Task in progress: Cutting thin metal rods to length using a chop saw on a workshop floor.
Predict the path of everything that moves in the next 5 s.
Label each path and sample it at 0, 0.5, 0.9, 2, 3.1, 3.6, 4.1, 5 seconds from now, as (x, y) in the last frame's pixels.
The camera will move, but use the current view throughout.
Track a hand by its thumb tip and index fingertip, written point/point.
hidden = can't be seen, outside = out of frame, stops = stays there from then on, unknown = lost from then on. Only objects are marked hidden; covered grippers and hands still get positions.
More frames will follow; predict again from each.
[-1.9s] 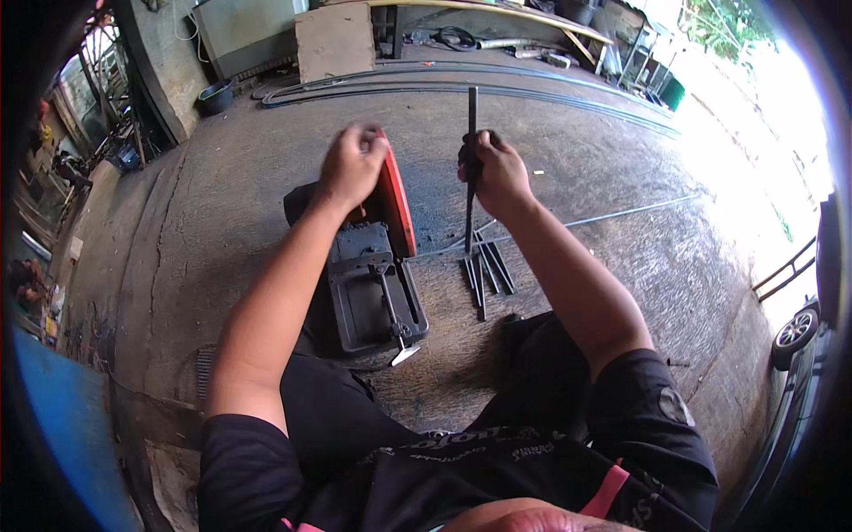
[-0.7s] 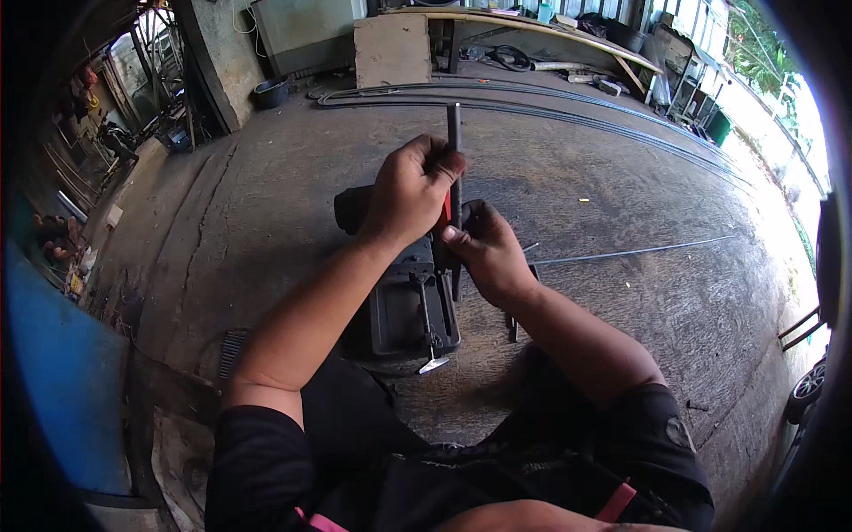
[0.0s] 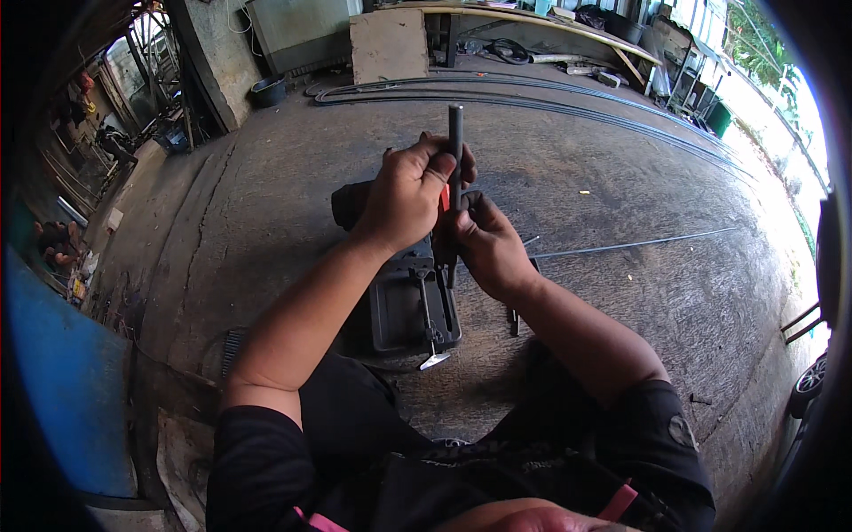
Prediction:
short dark metal rod: (454, 197) (457, 199) (453, 206) (429, 206) (503, 243) (472, 308) (463, 312) (460, 316)
left hand: (453, 155)/(467, 163) (454, 156)/(474, 165) (451, 155)/(471, 163) (388, 134)/(399, 144) (390, 153)/(390, 164) (402, 147)/(404, 166) (403, 159)/(396, 166) (400, 164)/(398, 168)
right hand: (462, 210)/(447, 210) (464, 209)/(440, 215) (458, 214)/(434, 218) (458, 220)/(453, 185) (500, 232)/(492, 237) (468, 292)/(466, 290) (461, 297)/(455, 301) (454, 295)/(449, 306)

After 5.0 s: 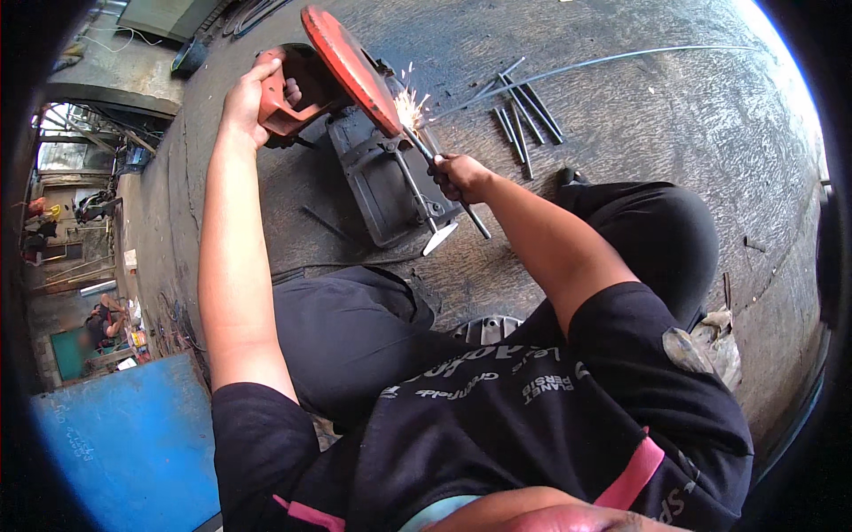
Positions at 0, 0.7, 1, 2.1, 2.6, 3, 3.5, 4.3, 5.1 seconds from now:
short dark metal rod: (450, 180) (448, 177) (450, 178) (446, 167) (443, 178) (448, 173) (446, 181) (442, 179) (481, 174)
right hand: (433, 158)/(432, 173) (433, 157)/(432, 166) (432, 158)/(433, 166) (434, 168)/(442, 156) (426, 158)/(429, 165) (429, 155)/(433, 158) (427, 161)/(429, 162) (420, 164)/(429, 160) (458, 163)/(466, 167)

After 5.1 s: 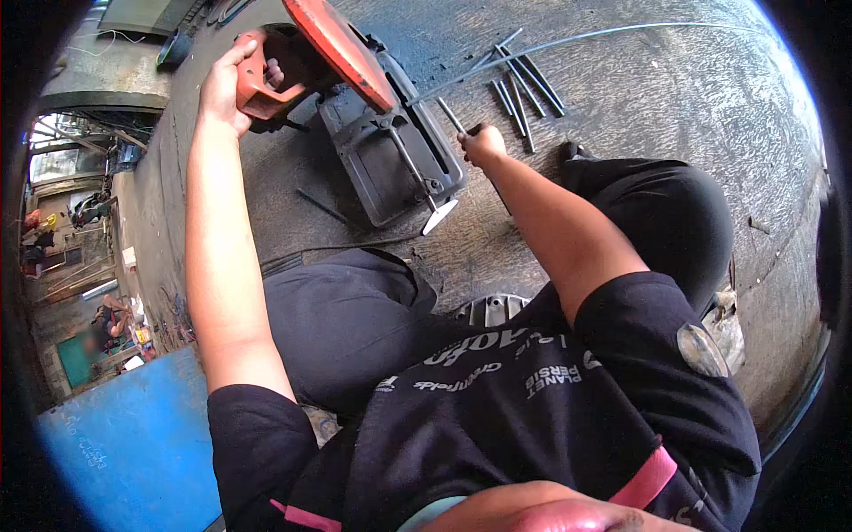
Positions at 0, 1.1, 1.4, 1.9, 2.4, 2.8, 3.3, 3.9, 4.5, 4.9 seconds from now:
short dark metal rod: (474, 150) (449, 142) (465, 95) (454, 79) (450, 79) (454, 84) (445, 156) (441, 160) stops
right hand: (449, 140)/(458, 145) (434, 135)/(435, 130) (447, 94)/(442, 94) (437, 84)/(432, 85) (435, 81)/(430, 81) (433, 88)/(434, 88) (430, 135)/(427, 144) (422, 133)/(423, 154) (413, 130)/(424, 154) (414, 129)/(422, 156)

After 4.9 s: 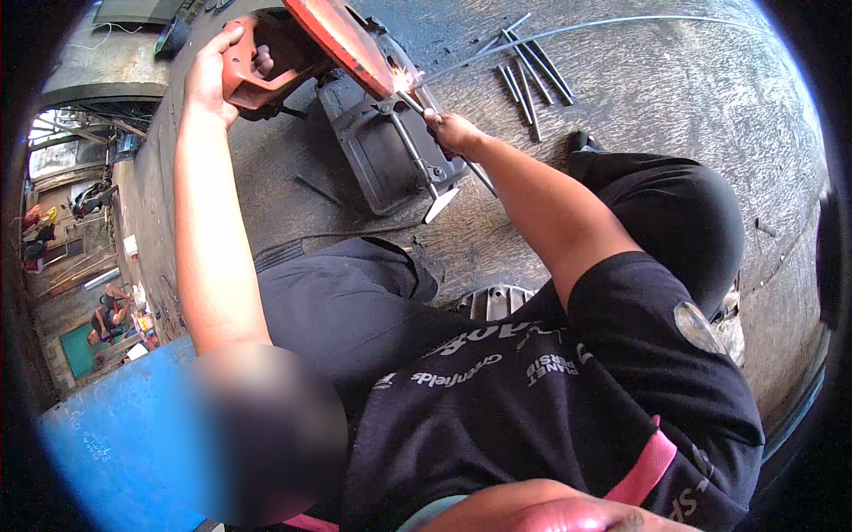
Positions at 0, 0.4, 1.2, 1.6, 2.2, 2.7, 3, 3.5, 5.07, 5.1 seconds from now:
short dark metal rod: (449, 142) (448, 141) (453, 128) (451, 132) (447, 135) (447, 134) (451, 132) (444, 130) (470, 83) (463, 80)
right hand: (424, 111)/(432, 138) (421, 109)/(432, 132) (428, 110)/(430, 113) (423, 123)/(427, 114) (423, 116)/(427, 118) (424, 121)/(429, 114) (427, 112)/(427, 122) (421, 120)/(427, 112) (438, 82)/(444, 84) (435, 80)/(440, 81)

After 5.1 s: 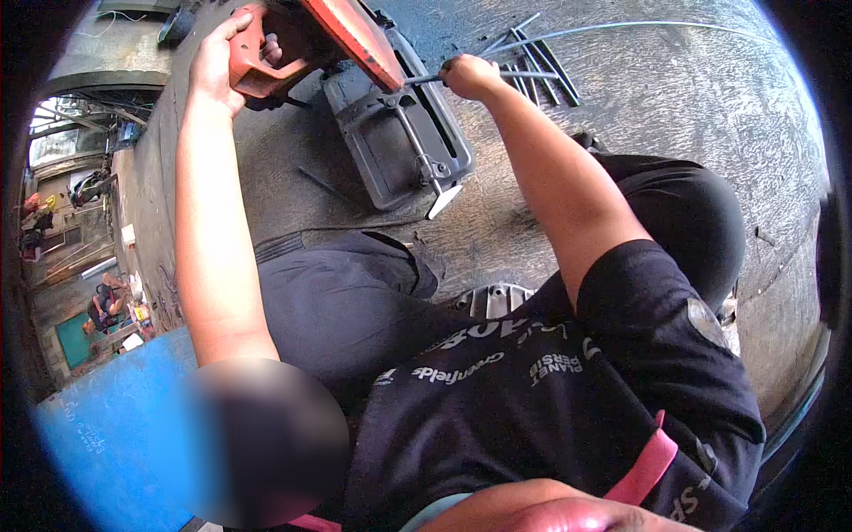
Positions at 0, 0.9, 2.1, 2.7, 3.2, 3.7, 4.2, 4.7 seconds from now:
short dark metal rod: (479, 76) (488, 56) (486, 61) (484, 61) stops

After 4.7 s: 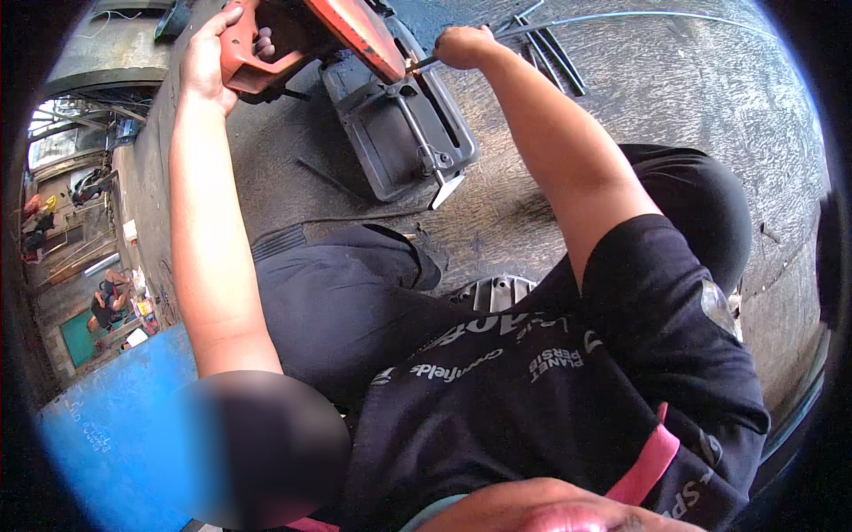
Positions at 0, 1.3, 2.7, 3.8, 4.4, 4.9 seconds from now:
short dark metal rod: (474, 45) (476, 48) (462, 51) (481, 33) outside (299, 26)
left hand: (241, 9)/(258, 10) (241, 11)/(260, 10) (233, 12)/(251, 14) (245, 6)/(261, 10) (236, 4)/(223, 19) outside
right hand: (439, 53)/(444, 53) (447, 53)/(446, 53) (441, 59)/(441, 57) (457, 44)/(461, 46) outside outside

